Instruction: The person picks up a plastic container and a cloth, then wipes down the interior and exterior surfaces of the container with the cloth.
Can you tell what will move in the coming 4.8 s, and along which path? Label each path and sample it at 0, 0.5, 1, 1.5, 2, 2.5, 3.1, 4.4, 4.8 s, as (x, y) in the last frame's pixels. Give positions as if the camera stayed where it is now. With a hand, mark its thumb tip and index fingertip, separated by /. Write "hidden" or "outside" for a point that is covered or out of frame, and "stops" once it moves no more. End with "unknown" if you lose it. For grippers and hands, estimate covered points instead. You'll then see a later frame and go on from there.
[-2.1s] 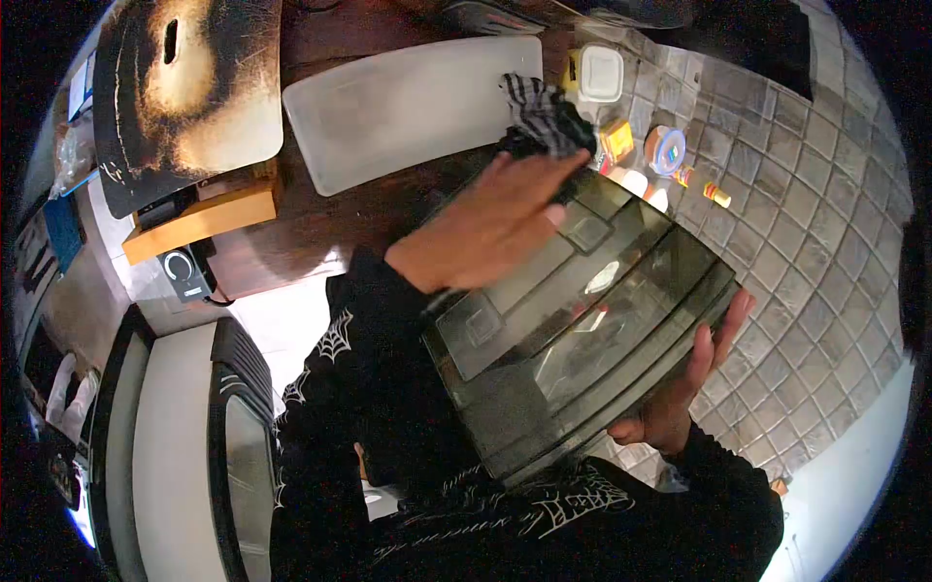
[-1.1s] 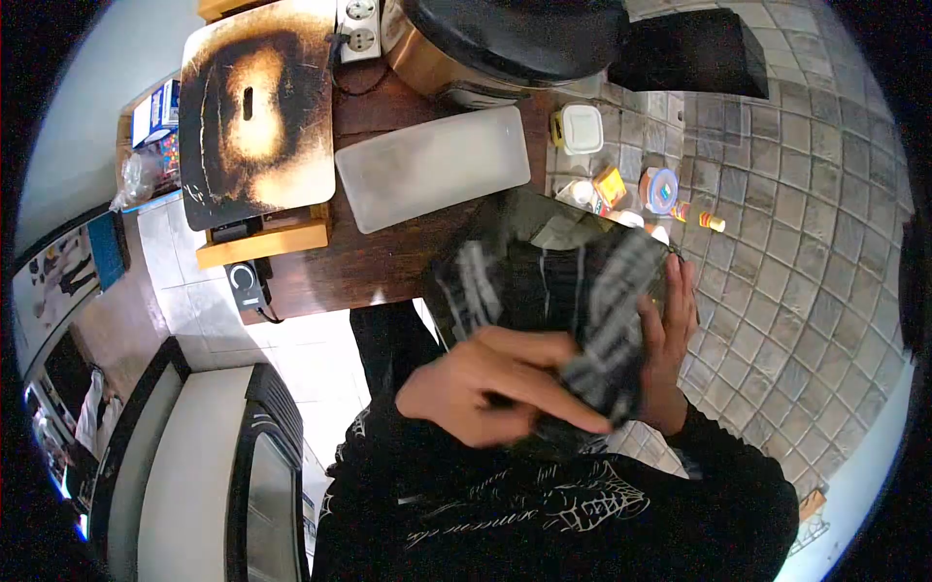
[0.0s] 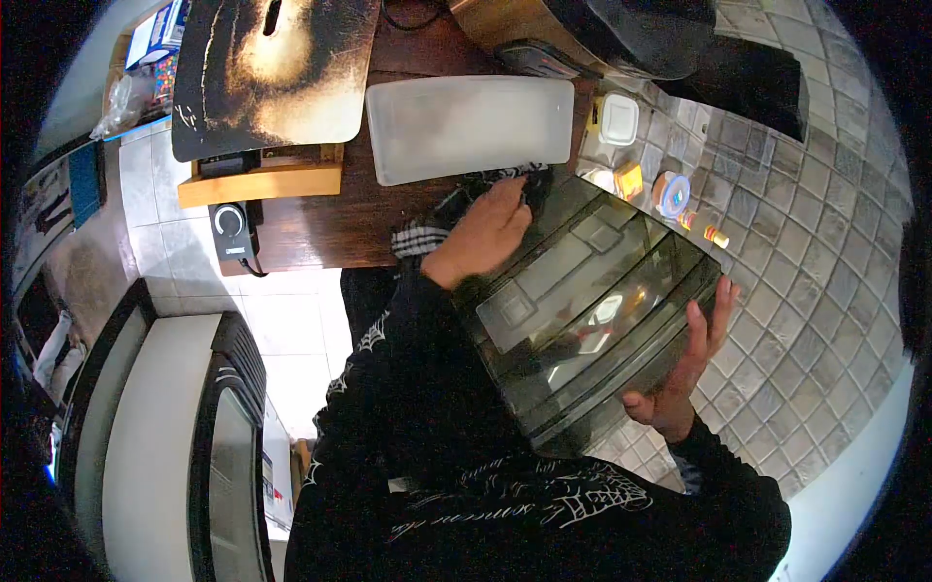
smoky translucent plastic bin: (590, 308) (589, 302) (588, 289) (586, 273) (624, 351) (653, 413) (647, 424) (640, 379) (586, 282)
black and white plaid cloth: (463, 211) (444, 214) (404, 252) (500, 310) (611, 232) (619, 383) (610, 469) (514, 432) (461, 268)
left hand: (524, 210)/(521, 180) (515, 200)/(514, 165) (429, 284)/(434, 257) (527, 454)/(580, 390) (638, 287)/(640, 236) (593, 478)/(608, 366) (575, 497)/(610, 467) (487, 449)/(476, 403) (428, 233)/(416, 207)

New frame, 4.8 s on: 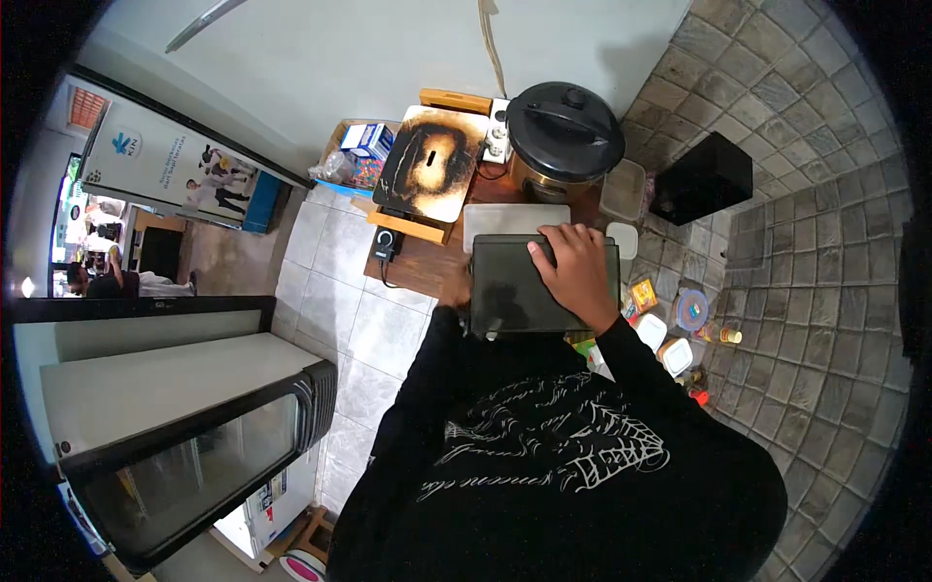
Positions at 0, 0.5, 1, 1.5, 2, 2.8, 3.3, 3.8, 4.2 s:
smoky translucent plastic bin: (542, 285) (546, 275) (557, 276) (557, 276) (575, 275) (584, 274) (569, 287) (569, 291) (562, 282)
black and white plaid cloth: (492, 303) (472, 321) (568, 333) (545, 290) (545, 255) (554, 284) (584, 308) (558, 354) (568, 308)
left hand: (475, 269)/(475, 261) (460, 391)/(477, 332) (476, 384)/(487, 349) (478, 289)/(466, 238) (520, 290)/(487, 233) (512, 279)/(492, 236) (518, 372)/(527, 368) (542, 243)/(550, 231) (514, 251)/(546, 232)
right hand: (537, 246)/(546, 232) (528, 267)/(526, 238) (650, 302)/(664, 315) (632, 287)/(657, 268) (511, 318)/(527, 271) (529, 309)/(535, 296) (596, 301)/(604, 295) (600, 372)/(597, 350) (574, 324)/(572, 301)

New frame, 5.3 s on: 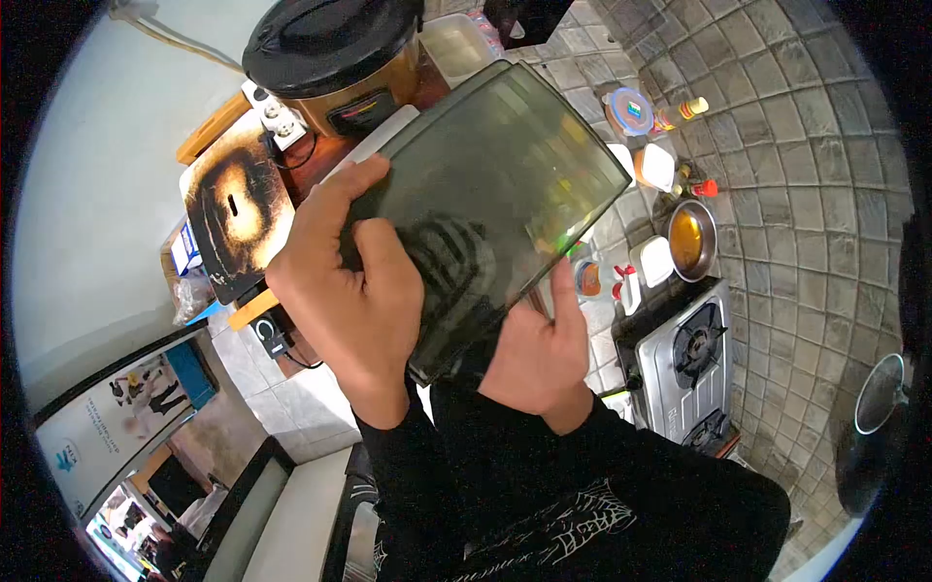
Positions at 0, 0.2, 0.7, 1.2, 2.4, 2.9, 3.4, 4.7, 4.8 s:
smoky translucent plastic bin: (478, 211) (488, 209) (493, 204) (479, 211) (494, 231) (499, 233) (484, 254) (494, 238) (494, 236)
black and white plaid cloth: (444, 276) (542, 242) (493, 219) (556, 231) (425, 346) (452, 358) (430, 343) (470, 370) (469, 377)
left hand: (355, 227)/(367, 167) (359, 228)/(369, 164) (356, 228)/(360, 161) (343, 233)/(348, 169) (344, 194)/(358, 178) (372, 208)/(370, 187) (309, 217)/(350, 181) (300, 206)/(344, 186) (303, 208)/(347, 186)
right hand: (573, 253)/(464, 231) (659, 266)/(561, 216) (564, 231)/(489, 186) (634, 252)/(574, 203) (437, 431)/(411, 346) (455, 416)/(433, 362) (426, 439)/(403, 342) (500, 460)/(464, 378) (500, 461)/(464, 383)

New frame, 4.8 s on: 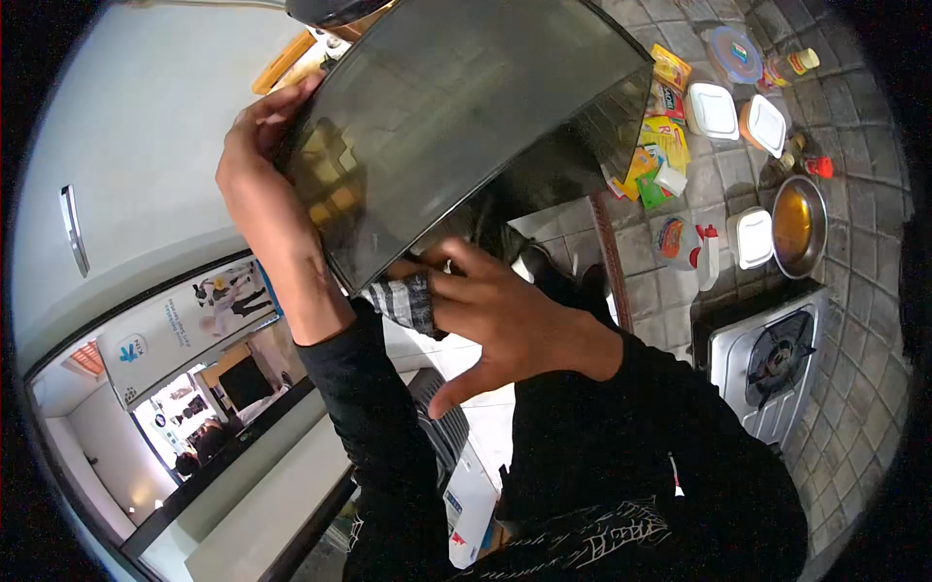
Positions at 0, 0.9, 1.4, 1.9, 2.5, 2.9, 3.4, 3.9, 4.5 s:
smoky translucent plastic bin: (463, 131) (471, 113) (479, 120) (490, 123) (482, 126) (488, 125) (484, 118) (478, 118) (479, 110)
black and white plaid cloth: (405, 298) (360, 128) (462, 60) (454, 50) (535, 120) (606, 116) (591, 127) (542, 152) (526, 159)
left hand: (242, 115)/(298, 90) (257, 99)/(302, 91) (273, 91)/(307, 86) (314, 86)/(321, 72) (322, 87)/(320, 76) (322, 88)/(322, 76) (321, 87)/(320, 77) (319, 91)/(321, 75) (285, 77)/(319, 79)
right hand: (427, 413)/(417, 308) (378, 200)/(371, 128) (433, 84)/(455, 18) (440, 76)/(474, 6) (503, 142)/(571, 85) (549, 144)/(606, 116) (585, 169)/(592, 135) (566, 159)/(588, 81) (453, 119)/(431, 58)

